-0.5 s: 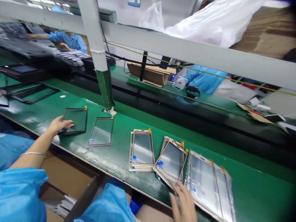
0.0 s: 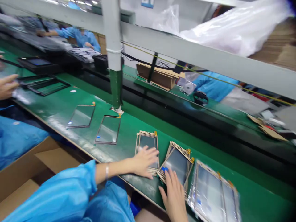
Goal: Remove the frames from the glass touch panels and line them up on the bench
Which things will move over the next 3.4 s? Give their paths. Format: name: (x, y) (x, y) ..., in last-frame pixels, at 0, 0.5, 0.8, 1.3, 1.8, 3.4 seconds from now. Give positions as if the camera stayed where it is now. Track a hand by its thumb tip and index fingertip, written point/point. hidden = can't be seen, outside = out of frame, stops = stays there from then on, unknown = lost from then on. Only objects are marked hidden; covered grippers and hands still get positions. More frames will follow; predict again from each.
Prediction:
glass touch panel with beige border: (177, 165) (176, 166) (159, 169) (161, 197) (156, 205) (169, 163)
stack of beige-bordered touch panels: (147, 151) (139, 149) (138, 144) stops
left hand: (151, 173)/(158, 157) (144, 178)/(151, 170) (159, 156)/(164, 156) (164, 189)/(170, 182) (165, 199)/(171, 198) (167, 158)/(170, 149)
right hand: (164, 185)/(167, 171) (181, 189)/(178, 176) (166, 205)/(159, 190) (211, 183)/(194, 187) (194, 193)/(188, 190) outside

